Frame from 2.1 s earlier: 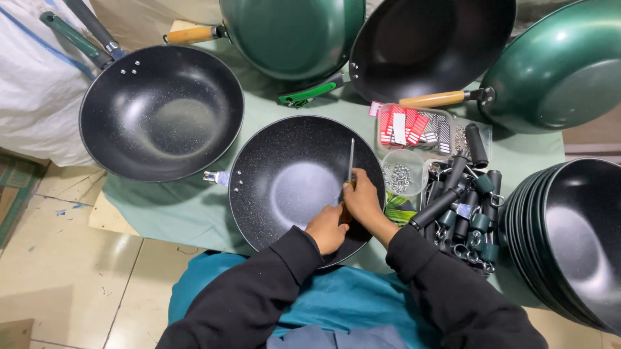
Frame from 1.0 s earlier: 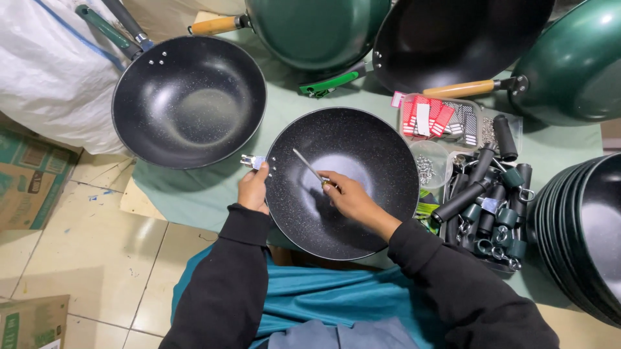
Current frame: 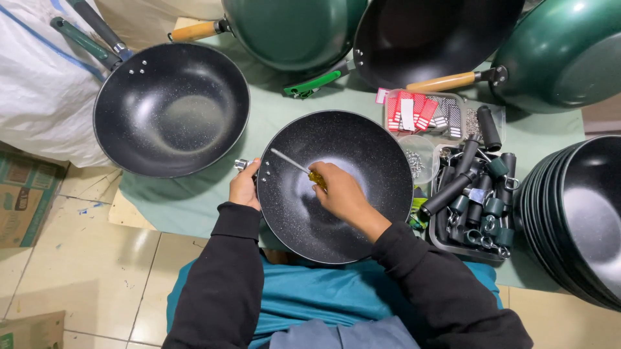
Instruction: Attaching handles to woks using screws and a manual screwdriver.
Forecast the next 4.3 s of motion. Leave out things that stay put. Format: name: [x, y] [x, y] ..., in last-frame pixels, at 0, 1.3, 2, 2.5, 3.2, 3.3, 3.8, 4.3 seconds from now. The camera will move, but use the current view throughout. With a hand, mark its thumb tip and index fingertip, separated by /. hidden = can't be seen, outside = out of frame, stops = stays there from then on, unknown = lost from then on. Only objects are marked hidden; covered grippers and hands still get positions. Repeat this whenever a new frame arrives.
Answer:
right hand: [315, 188]/[310, 169] [317, 187]/[312, 172] [313, 184]/[314, 175] stops

